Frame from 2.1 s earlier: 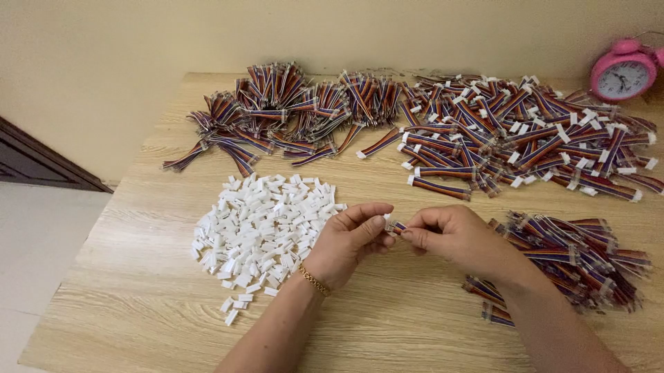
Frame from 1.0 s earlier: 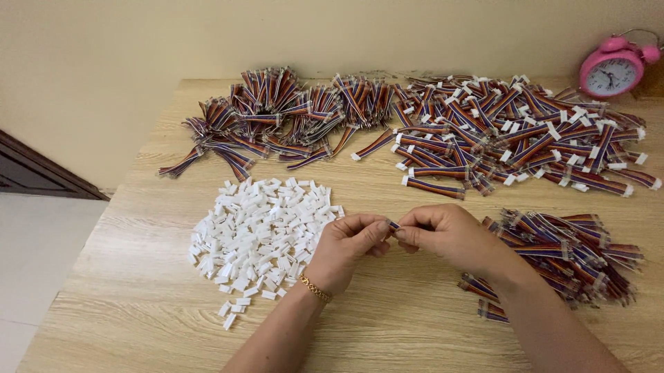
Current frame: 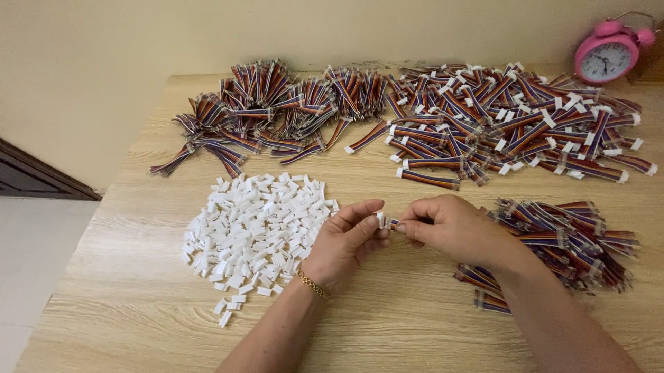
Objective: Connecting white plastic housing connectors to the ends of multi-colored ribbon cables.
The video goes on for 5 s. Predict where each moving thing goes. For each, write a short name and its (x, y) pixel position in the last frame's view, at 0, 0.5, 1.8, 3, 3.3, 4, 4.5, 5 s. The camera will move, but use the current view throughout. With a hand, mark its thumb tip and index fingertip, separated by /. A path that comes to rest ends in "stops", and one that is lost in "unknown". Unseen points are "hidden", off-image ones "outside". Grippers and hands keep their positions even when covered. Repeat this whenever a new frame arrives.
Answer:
left hand: (375, 218)/(380, 206) (374, 218)/(382, 207) (381, 223)/(383, 211) (383, 225)/(386, 218) stops

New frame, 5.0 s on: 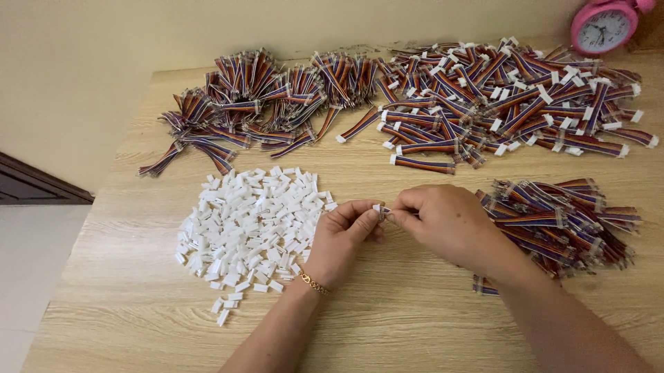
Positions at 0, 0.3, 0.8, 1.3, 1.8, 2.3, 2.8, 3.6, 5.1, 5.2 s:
multi-colored ribbon cable: (392, 212) (391, 213) (394, 213) (394, 215) (396, 219) (397, 220) (401, 231) (404, 247) hidden hidden
white plastic connector housing: (377, 210) (378, 211) (382, 213) (382, 213) (383, 217) (385, 218) (366, 226) hidden hidden hidden
multi-colored ribbon cable: hidden hidden hidden hidden hidden hidden hidden (550, 225) (432, 257) (434, 259)
left hand: (375, 213)/(381, 207) (380, 214)/(384, 207) (384, 219)/(386, 211) (382, 220)/(386, 213) (380, 224)/(384, 214) (387, 224)/(388, 217) (366, 231)/(369, 219) (374, 240)/(373, 235) (420, 278)/(427, 278) (418, 275)/(428, 278)
right hand: (400, 216)/(400, 226) (404, 214)/(402, 224) (407, 212)/(402, 228) (404, 216)/(405, 231) (403, 224)/(408, 236) (402, 227)/(406, 236) (489, 190)/(477, 178) (553, 230)/(554, 227) (443, 263)/(432, 257) (440, 258)/(436, 251)

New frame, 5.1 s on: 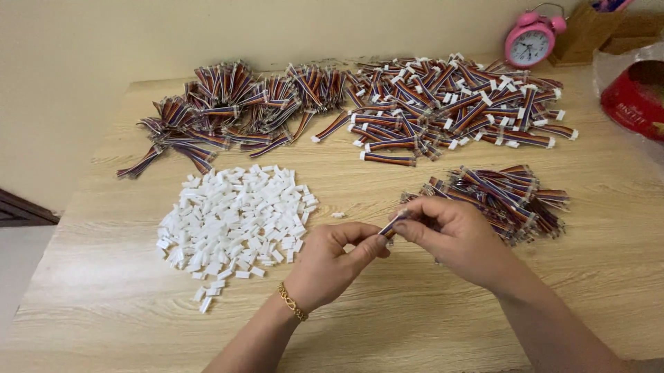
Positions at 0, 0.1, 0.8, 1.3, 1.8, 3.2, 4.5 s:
multi-colored ribbon cable: (392, 225) (393, 226) (395, 231) (397, 233) (383, 243) (373, 223) (369, 227)
left hand: (382, 243)/(389, 245) (379, 238)/(389, 242) (382, 252)/(389, 252) (373, 248)/(379, 259) (376, 250)/(376, 249) (367, 225)/(366, 219) (359, 230)/(367, 225)
right hand: (401, 229)/(392, 226) (399, 226)/(396, 221) (403, 230)/(398, 210) (419, 217)/(413, 197) (393, 243)/(395, 249) (376, 230)/(372, 237) (374, 237)/(370, 240)

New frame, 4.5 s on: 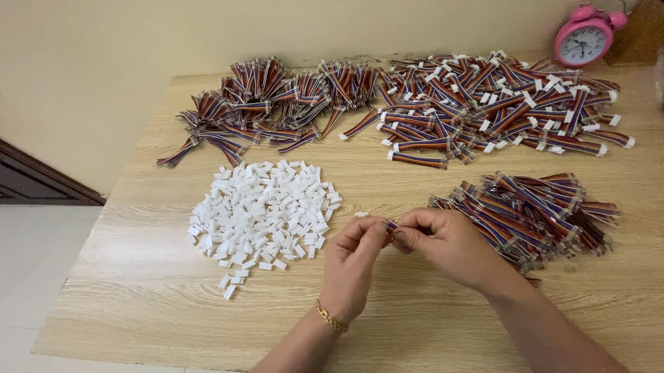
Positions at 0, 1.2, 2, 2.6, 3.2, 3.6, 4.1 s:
multi-colored ribbon cable: (392, 228) (399, 191) (389, 203) (389, 206) stops
white plastic connector housing: hidden (338, 195) (375, 201) (375, 202) (377, 206) stops
left hand: (381, 230)/(390, 225) (349, 201)/(349, 196) (369, 198)/(374, 191) (369, 197)/(376, 192) (372, 201)/(377, 196) (375, 205)/(377, 197) (375, 205)/(378, 198)
right hand: (396, 238)/(393, 241) (402, 194)/(399, 203) (392, 208)/(393, 220) (393, 214)/(392, 220) (394, 215)/(393, 220) stops

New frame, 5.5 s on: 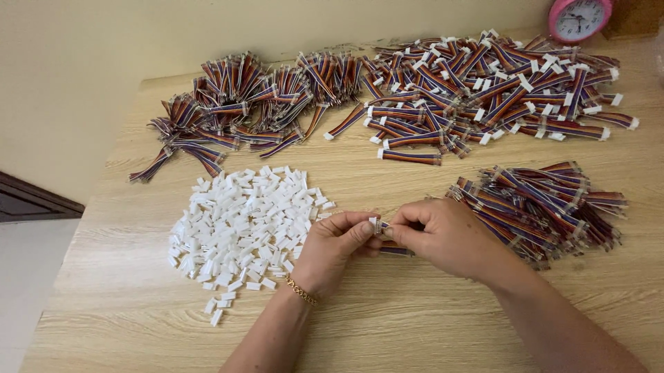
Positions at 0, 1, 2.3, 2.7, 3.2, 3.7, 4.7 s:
multi-colored ribbon cable: (387, 228) (386, 227) (388, 229) (389, 233) (386, 229) (385, 229) (411, 245)
multi-colored ribbon cable: (476, 276) (476, 276) (476, 276) (476, 276) hidden hidden (508, 268)
left hand: (371, 225)/(374, 217) (372, 226)/(376, 221) (373, 228)/(377, 224) (377, 234)/(381, 227) (373, 229)/(378, 222) (376, 231)/(379, 222) (402, 255)/(400, 227)
right hand: (396, 236)/(395, 243) (400, 232)/(402, 242) (397, 234)/(397, 237) (395, 240)/(396, 243) (397, 235)/(399, 250) (392, 228)/(399, 244) (520, 282)/(526, 272)

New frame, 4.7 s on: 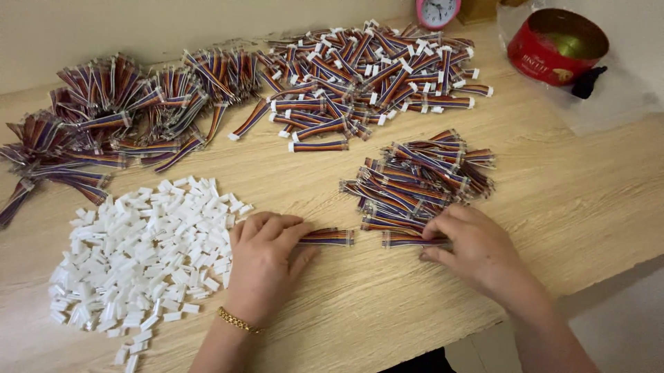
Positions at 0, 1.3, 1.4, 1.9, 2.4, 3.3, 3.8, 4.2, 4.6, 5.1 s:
multi-colored ribbon cable: (323, 238) (331, 249) (331, 251) (309, 253) stops
multi-colored ribbon cable: (415, 239) (398, 254) (400, 248) (403, 247) (384, 247) (296, 227) (289, 231) (287, 230) (289, 230) (287, 223)
left hand: (318, 250)/(312, 223) (338, 265)/(342, 246) (337, 270)/(340, 251) (407, 287)/(398, 272) (369, 257)/(385, 250) (300, 218)/(311, 220) (293, 210)/(300, 212) (291, 218)/(300, 212) (300, 230)/(303, 227) (296, 228)/(295, 225)
right hand: (424, 249)/(428, 239) (414, 258)/(418, 257) (420, 256)/(420, 255) (419, 266)/(426, 271) (416, 266)/(408, 248) (307, 200)/(308, 204) (296, 199)/(292, 197) (300, 200)/(294, 194) (302, 208)/(297, 204) (299, 210)/(291, 200)

